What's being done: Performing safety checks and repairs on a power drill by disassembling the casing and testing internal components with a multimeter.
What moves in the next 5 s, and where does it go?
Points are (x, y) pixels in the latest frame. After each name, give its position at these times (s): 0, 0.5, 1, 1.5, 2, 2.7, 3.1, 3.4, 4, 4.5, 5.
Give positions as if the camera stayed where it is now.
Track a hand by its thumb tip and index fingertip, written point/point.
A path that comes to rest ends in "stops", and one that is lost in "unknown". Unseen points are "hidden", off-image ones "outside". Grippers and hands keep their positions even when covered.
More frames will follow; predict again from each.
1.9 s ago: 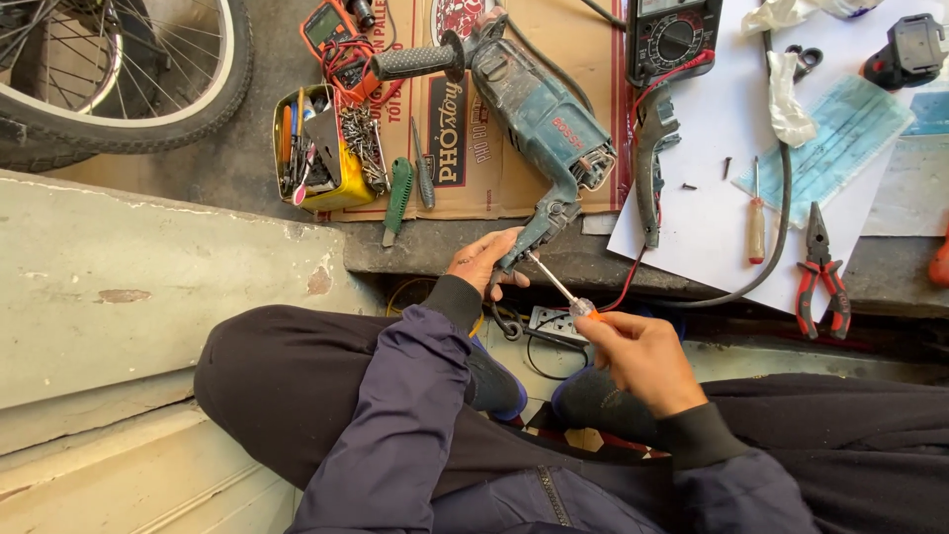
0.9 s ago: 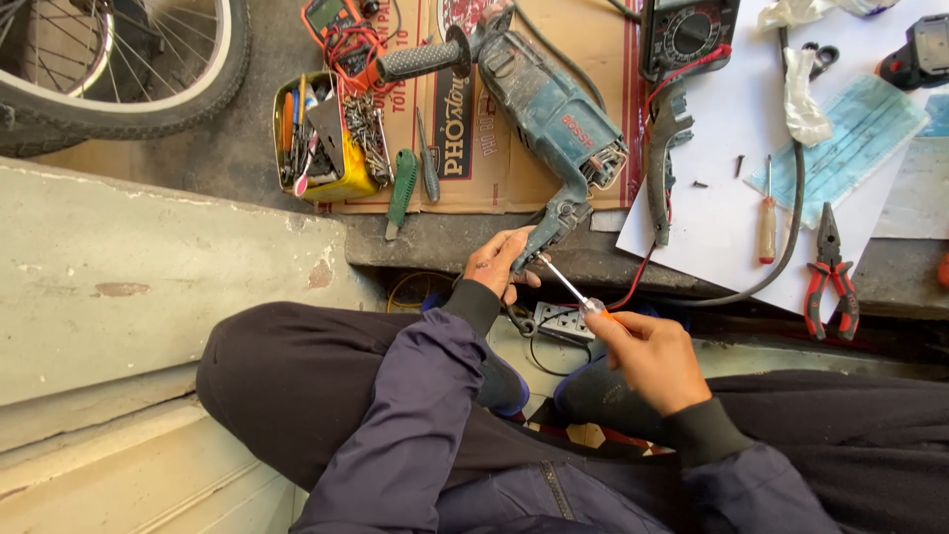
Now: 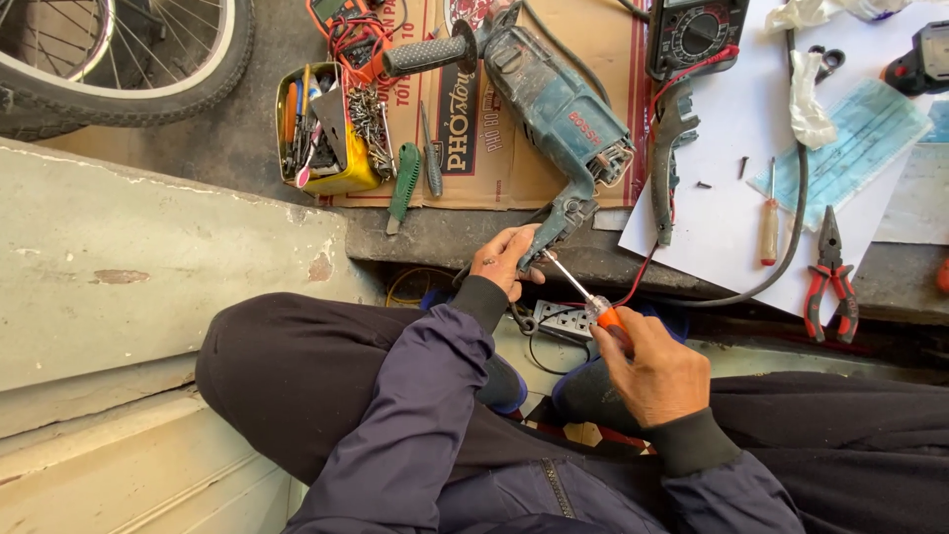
orange-handled screwdriver: (599, 307) (615, 306) (622, 304) (621, 300) (618, 301) (622, 296) (625, 293) (623, 296) (620, 295) stops
left hand: (529, 233)/(536, 227) (546, 221)/(547, 223) (550, 220)/(541, 225) stops
right hand: (598, 329)/(618, 308) (608, 327)/(618, 317) (623, 331)/(639, 302) (624, 324)/(640, 296) (624, 295)/(617, 321) (617, 312)/(643, 298) (626, 312)/(652, 293) (634, 298)/(642, 318) (618, 323)/(644, 298) (607, 324)/(629, 307) (600, 322)/(630, 304)

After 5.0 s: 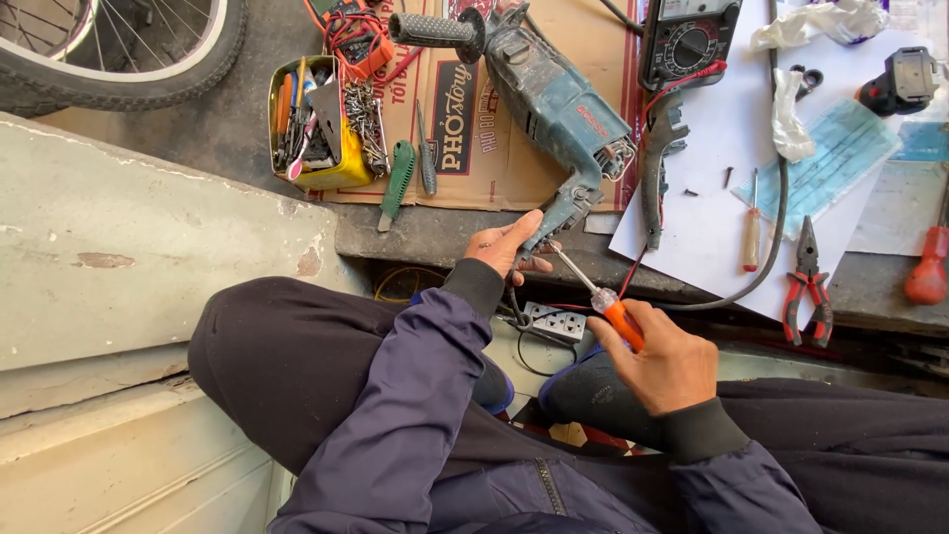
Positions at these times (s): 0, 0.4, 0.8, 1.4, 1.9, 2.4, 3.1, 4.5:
right hand: (592, 324)/(622, 308) (602, 308)/(605, 320) (593, 317)/(617, 305) (607, 300)/(592, 315) (611, 314)/(603, 323) (603, 311)/(599, 312) (602, 314)/(600, 312) (608, 305)/(598, 323)

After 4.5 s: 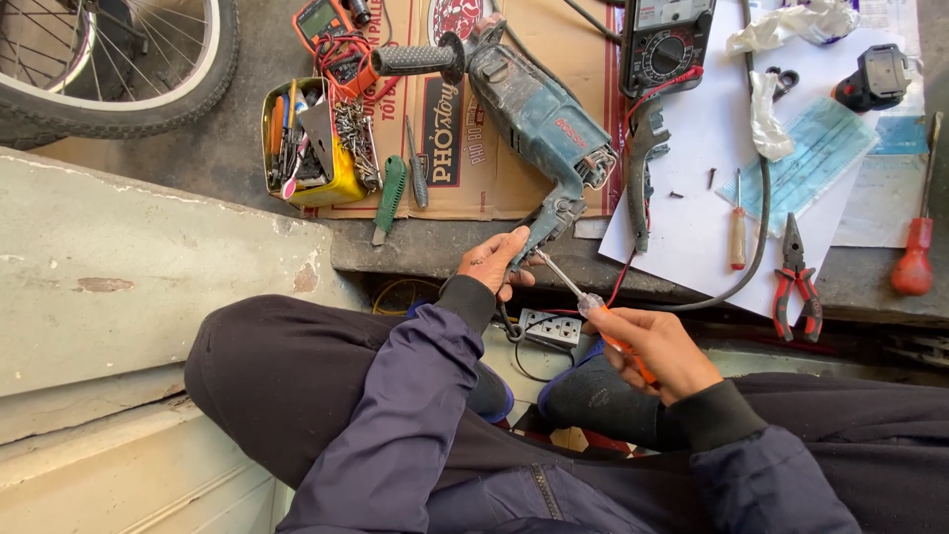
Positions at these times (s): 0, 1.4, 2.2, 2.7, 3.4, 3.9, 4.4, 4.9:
blue-grey Bosch power drill: (544, 126) (542, 124) (541, 125) (572, 126) (572, 132) (561, 140) (573, 144) (564, 144)
orange-handled screwdriver: (590, 304) (591, 302) (606, 319) (628, 282) (624, 281) (634, 294) (623, 364) (625, 348)
left hand: (530, 230)/(527, 238) (524, 230)/(525, 238) (530, 231)/(533, 241) (599, 236)/(601, 246) (568, 364)/(576, 332) (581, 384)/(578, 366) (562, 392)/(558, 334) (566, 397)/(559, 330)
right hand: (598, 310)/(589, 329) (582, 320)/(595, 312) (601, 338)/(610, 362) (589, 286)/(595, 287) (582, 292)/(587, 296) (600, 301)/(603, 308) (595, 372)/(585, 370) (593, 357)/(588, 355)

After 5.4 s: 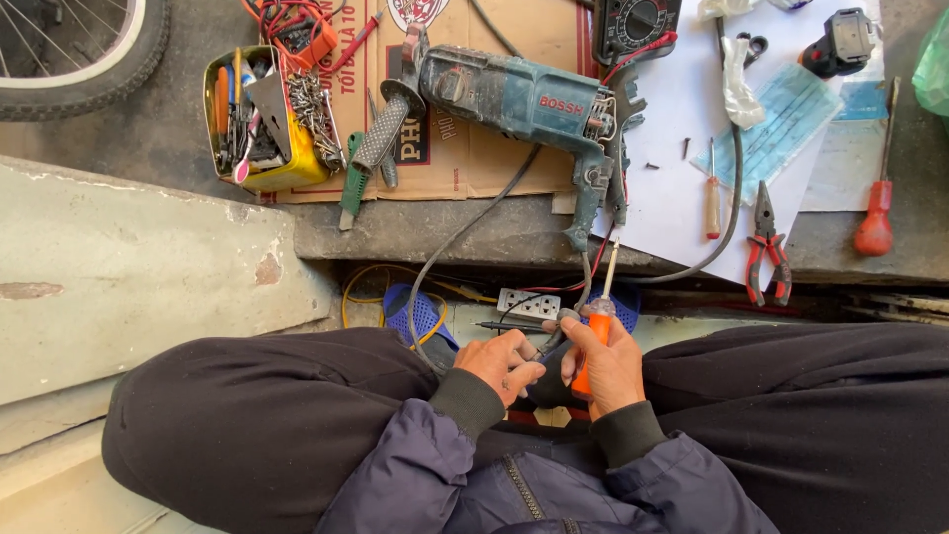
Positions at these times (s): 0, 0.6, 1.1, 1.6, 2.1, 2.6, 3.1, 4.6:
blue-grey Bosch power drill: (535, 105) (537, 106) (534, 104) (533, 99) (540, 94) (530, 97) (525, 88) (515, 89)
orange-handled screwdriver: (602, 309) (632, 261) (632, 259) (642, 252) (636, 236) (609, 255) (627, 262) (575, 283)
left hand: (542, 371)/(532, 361) (537, 371)/(527, 367) (585, 220)/(567, 221) (609, 213)/(575, 217) (604, 211)/(584, 219) (591, 214)/(577, 225) (582, 243)/(549, 208) (517, 249)/(498, 207)
right hand: (564, 316)/(581, 306) (596, 262)/(614, 264) (603, 258)/(609, 262) (610, 263)/(618, 264) (603, 245)/(609, 256) (577, 271)/(581, 280) (612, 278)/(618, 269) (576, 307)/(589, 273)

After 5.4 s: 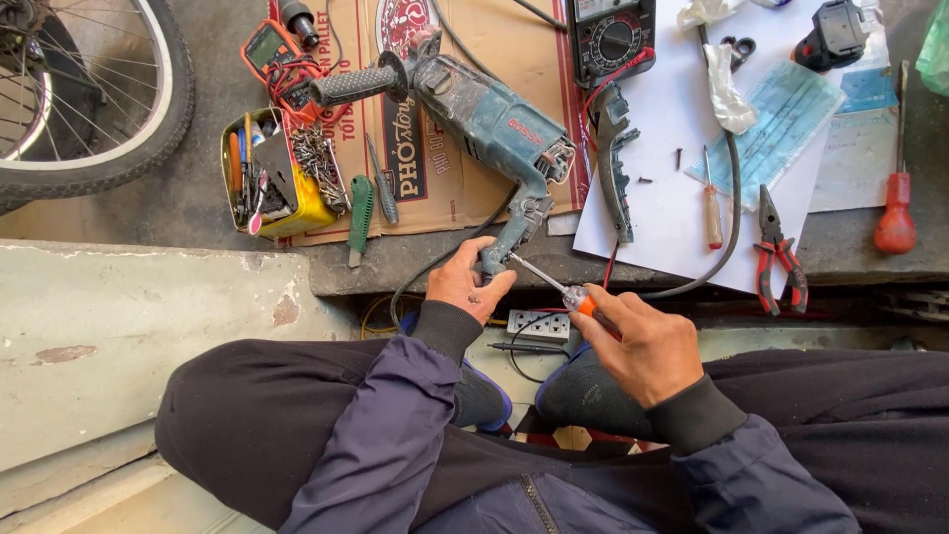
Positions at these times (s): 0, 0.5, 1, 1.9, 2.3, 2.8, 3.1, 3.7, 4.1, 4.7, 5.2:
blue-grey Bosch power drill: (501, 128) (504, 130) (502, 135) (503, 134) (502, 133) (508, 134) (507, 144) (502, 152) (505, 146) (510, 143) (511, 141)
orange-handled screwdriver: (575, 298) (574, 300) (579, 312) (581, 305) (579, 304) (581, 303) (625, 296) (737, 253) (844, 212) (835, 161) (853, 169)
left hand: (513, 275)/(493, 242) (515, 278)/(495, 244) (513, 280)/(495, 245) (514, 282)/(494, 246) (517, 282)/(501, 248) (524, 279)/(501, 247) (516, 284)/(501, 260) (565, 257)/(519, 232) (561, 236)/(532, 208) (564, 236)/(528, 206) (566, 227)/(525, 209)
right hand: (575, 315)/(588, 288) (581, 306)/(578, 304) (583, 325)/(590, 317) (587, 320)/(595, 295) (574, 321)/(593, 302) (581, 314)/(584, 319) (622, 314)/(640, 307) outside (838, 231)/(838, 236) (835, 172)/(858, 177) (937, 240)/outside

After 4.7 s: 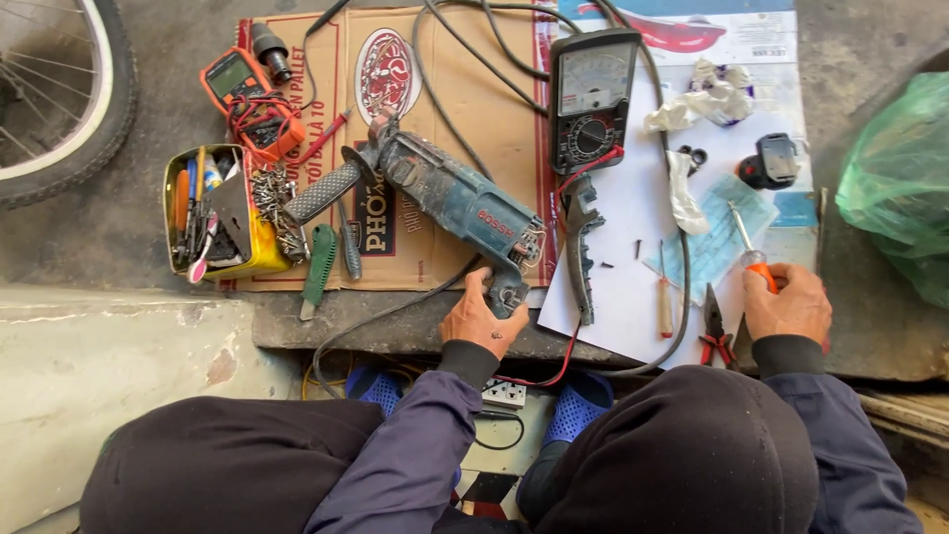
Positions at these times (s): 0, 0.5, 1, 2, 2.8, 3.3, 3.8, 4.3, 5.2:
blue-grey Bosch power drill: (474, 212) (476, 209) (491, 236) (489, 218) (476, 171) (468, 177) (404, 173) (413, 137) (422, 153)
orange-handled screwdriver: (755, 261) (771, 273) stops
left hand: (522, 309)/(487, 273) (524, 300)/(483, 275) (484, 187)/(431, 162) (439, 206)/(448, 221) (427, 198)/(474, 205) (432, 219)/(454, 226) (438, 307)/(374, 201) (359, 211)/(347, 153) (297, 187)/(260, 122)
right hand: (754, 272)/(771, 277) (836, 354)/(877, 341) (585, 307)/(598, 283) (503, 329)/(506, 325) (521, 312)/(551, 283) (460, 278)/(516, 248) (450, 191)/(439, 191) (420, 224)/(403, 197) (471, 198)/(499, 102)

